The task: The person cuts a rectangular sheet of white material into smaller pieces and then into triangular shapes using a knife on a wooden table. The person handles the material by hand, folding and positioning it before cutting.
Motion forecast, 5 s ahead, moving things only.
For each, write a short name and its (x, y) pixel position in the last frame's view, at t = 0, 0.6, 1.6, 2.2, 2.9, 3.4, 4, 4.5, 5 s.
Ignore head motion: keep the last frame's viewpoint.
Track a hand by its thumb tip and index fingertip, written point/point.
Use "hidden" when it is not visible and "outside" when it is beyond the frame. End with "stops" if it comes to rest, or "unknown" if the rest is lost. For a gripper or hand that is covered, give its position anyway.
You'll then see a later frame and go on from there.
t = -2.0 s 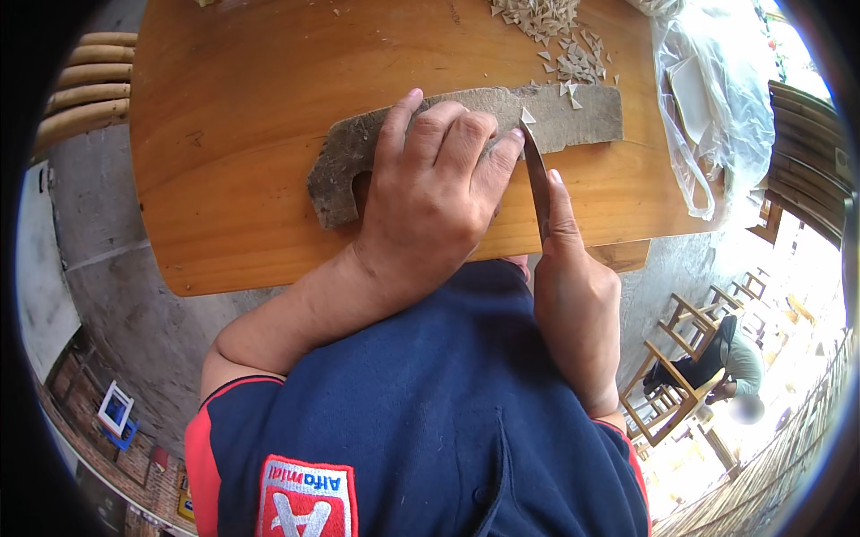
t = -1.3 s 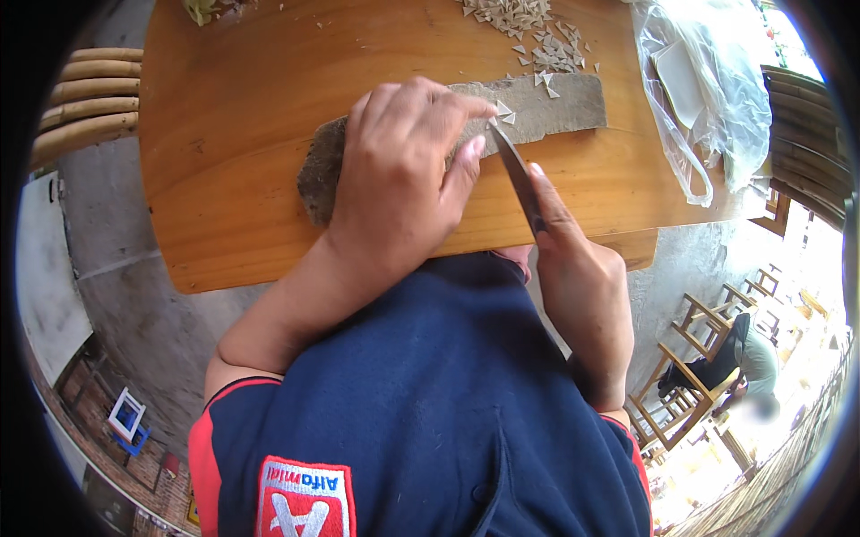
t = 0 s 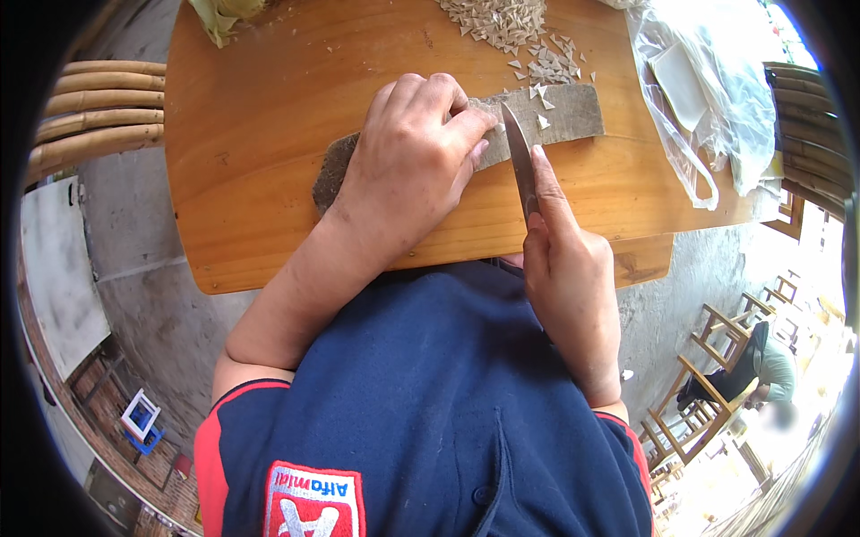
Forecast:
kitchen knife with dark handle: (528, 192) (529, 193) (523, 188) (549, 174) (598, 113) (592, 102) (631, 88) (667, 209) (566, 194)
narrow gray wooden cutting board: (460, 137) (460, 137) (460, 137) (460, 137) (474, 137) (451, 182) (456, 183) (514, 149) (514, 149)
bunch of small white triangular pieces: (550, 62) (550, 62) (550, 62) (550, 62) (550, 63) (544, 65) (552, 58) (552, 32) (535, 21)
left hand: (474, 141)/(492, 120) (471, 148)/(494, 129) (473, 146)/(486, 129) (455, 114)/(465, 103) (456, 124)/(462, 92) (433, 217)/(488, 147) (459, 219)/(505, 132) (557, 129)/(588, 62) (516, 109)/(558, 64)
right hand: (537, 233)/(545, 149) (539, 234)/(544, 149) (530, 245)/(539, 155) (586, 203)/(543, 155) (618, 132)/(596, 90) (619, 108)/(605, 100) (645, 105)/(648, 95) (669, 221)/(671, 222) (576, 211)/(581, 213)

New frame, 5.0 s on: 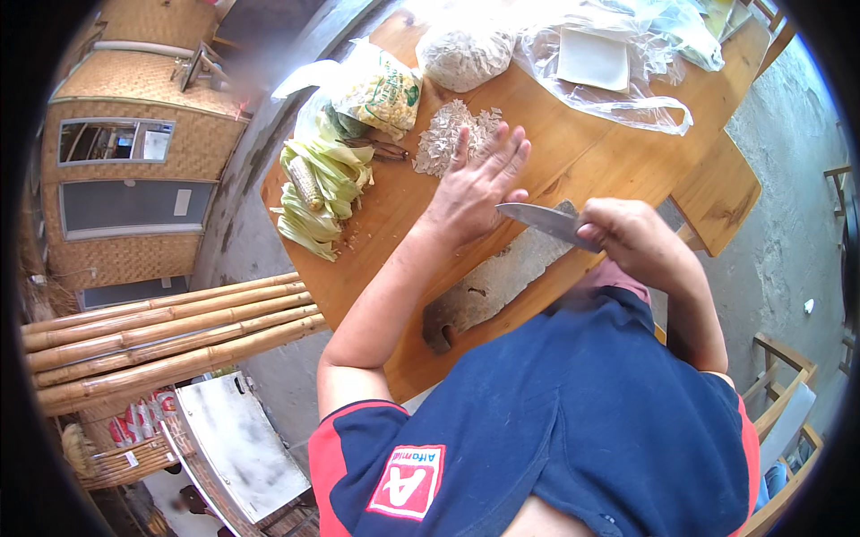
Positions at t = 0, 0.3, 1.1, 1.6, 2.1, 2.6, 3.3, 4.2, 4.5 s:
kitchen knife with dark handle: (567, 228) (518, 249) (553, 129) (574, 140) stops
thin white dough sheet: (593, 59) (593, 59) (593, 59) (593, 59) (593, 59) (589, 57) (590, 56) (484, 231) (498, 273)
left hand: (520, 191)/(517, 139) (484, 171)/(480, 127) (489, 297)/(453, 236) (492, 294)/(458, 236) unknown
right hand: (583, 232)/(590, 230) (523, 247)/(533, 262) (554, 134)/(562, 136) (624, 79)/(610, 57) (625, 89)/(615, 76) (612, 60)/(612, 57) (620, 74)/(613, 65) (527, 253)/(522, 249) (533, 250)/(529, 245)

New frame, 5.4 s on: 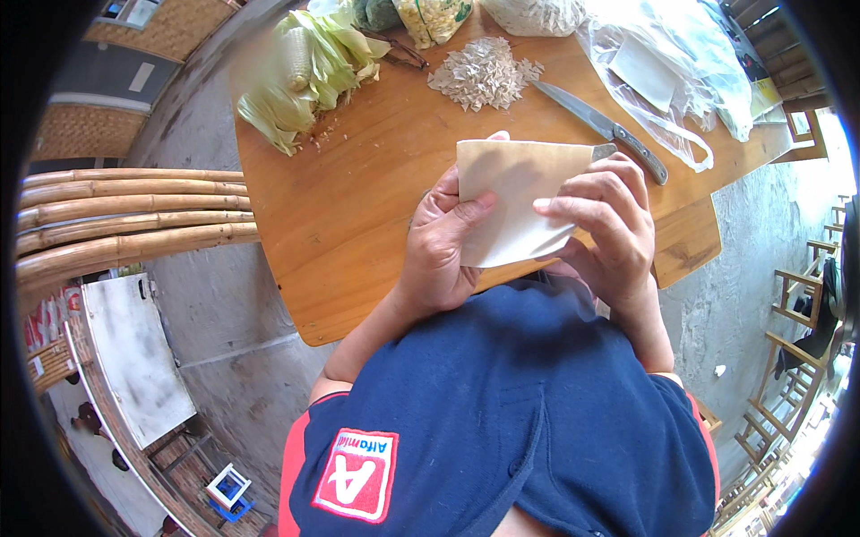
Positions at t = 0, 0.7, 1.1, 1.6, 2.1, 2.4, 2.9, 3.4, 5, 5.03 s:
thin white dough sheet: (517, 200) (540, 200) (544, 204) (560, 224) (553, 260) (558, 267) (554, 263) (554, 251) (547, 250) (548, 250)
left hand: (491, 198)/(499, 139) (491, 227)/(514, 157) (518, 227)/(520, 167) (526, 233)/(540, 188) (539, 249)/(544, 202) (546, 259)/(551, 241) (547, 259)/(548, 246) (548, 240)/(552, 230) (541, 240)/(544, 214) (541, 240)/(544, 215)
right hand: (531, 245)/(541, 211) (568, 195)/(579, 172) (572, 200)/(585, 174) (590, 205)/(604, 160) (566, 240)/(559, 227) (561, 249)/(558, 219) (567, 235)/(562, 221) (566, 229)/(571, 192) (575, 223)/(564, 213) (575, 223)/(565, 213)

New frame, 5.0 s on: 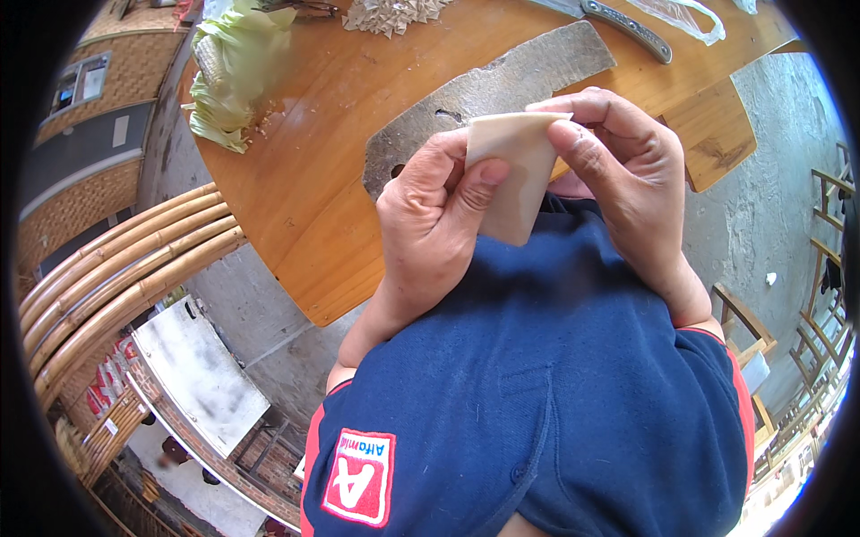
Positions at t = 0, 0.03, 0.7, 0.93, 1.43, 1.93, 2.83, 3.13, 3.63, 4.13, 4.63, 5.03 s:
thin white dough sheet: (513, 176) (514, 175) (499, 156) (498, 148) (507, 132) (498, 133) (454, 119) (475, 129) (481, 132) (470, 158) (463, 226) (463, 236)
left hand: (501, 164)/(501, 129) (501, 164)/(501, 129) (494, 141)/(493, 128) (496, 145)/(493, 128) (503, 148)/(499, 138) (491, 145)/(487, 136) (438, 142)/(439, 119) (454, 152)/(454, 123) (460, 156)/(461, 126) (448, 184)/(446, 146) (438, 255)/(441, 212) (436, 266)/(438, 228)
right hand: (544, 131)/(532, 121) (543, 131)/(532, 121) (519, 141)/(513, 111) (521, 141)/(514, 124) (531, 116)/(518, 117) (521, 129)/(510, 129) (609, 212)/(588, 215) (543, 182)/(529, 175) (664, 141)/(643, 131) (720, 192)/(702, 172) (728, 202)/(707, 180) (721, 241)/(712, 227)

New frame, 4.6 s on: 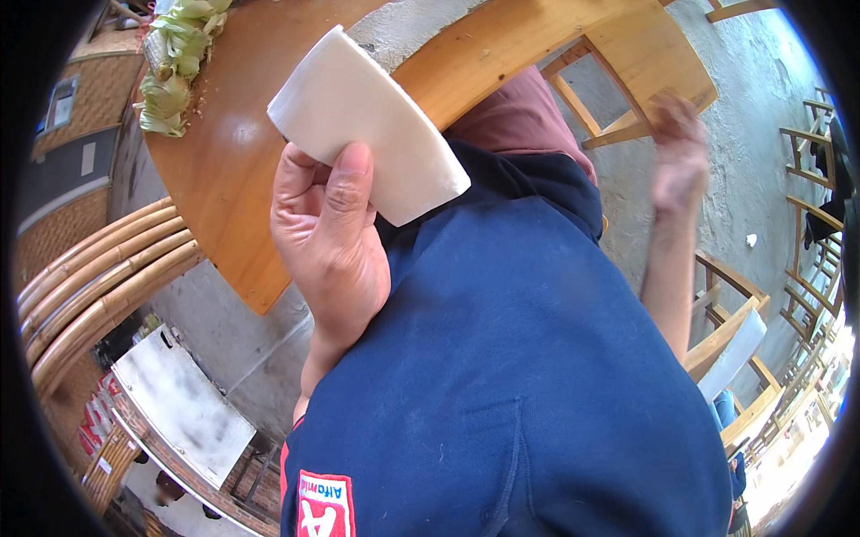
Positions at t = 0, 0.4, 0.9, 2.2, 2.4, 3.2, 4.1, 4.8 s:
thin white dough sheet: (368, 128) (367, 135) (373, 118) (410, 53) (397, 59) (377, 73) (370, 63) (395, 71)
left hand: (340, 163)/(343, 117) (338, 175)/(339, 132) (349, 147)/(350, 110) (395, 69)/(395, 55) (378, 63)/(381, 56) (336, 71)/(358, 32) (304, 71)/(352, 30) (340, 70)/(391, 26)
right hand: (696, 135)/(670, 119) (697, 188)/(685, 178) (627, 144)/(591, 146) (447, 57)/(449, 74) (430, 63)/(424, 65) (422, 87)/(405, 47) (397, 130)/(378, 42) (390, 99)/(394, 3)

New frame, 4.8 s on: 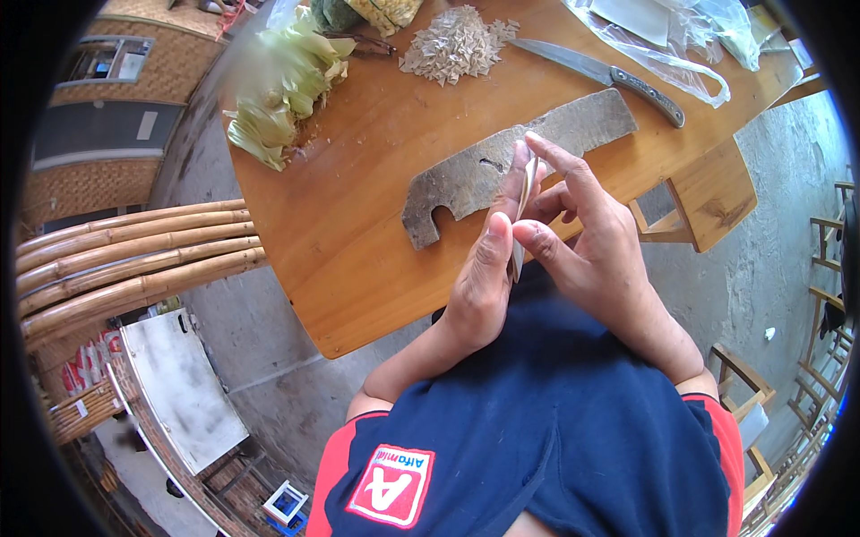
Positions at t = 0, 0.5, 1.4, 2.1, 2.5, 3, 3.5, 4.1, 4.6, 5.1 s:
thin white dough sheet: (524, 208) (532, 215) (563, 193) (560, 168) (537, 153) (568, 160) (539, 160) (497, 155) (484, 156) (517, 177)
thin white dough sheet: hidden hidden (489, 208) (387, 137) (399, 136) stops
left hand: (493, 210)/(518, 151) (514, 215)/(529, 156) (493, 202)/(503, 174) (392, 129)/(377, 104) (507, 174)/(501, 142) (533, 180)/(538, 153) (508, 166)/(535, 142) (461, 161)/(483, 136) (450, 165)/(469, 136) (494, 182)/(492, 136)
right hand: (513, 228)/(532, 139) (524, 219)/(536, 142) (592, 174)/(582, 117) (584, 151)/(580, 96) (562, 152)/(577, 81) (588, 157)/(594, 120) (541, 188)/(515, 146) (550, 261)/(538, 242) (542, 83)/(539, 73) (518, 145)/(506, 119)

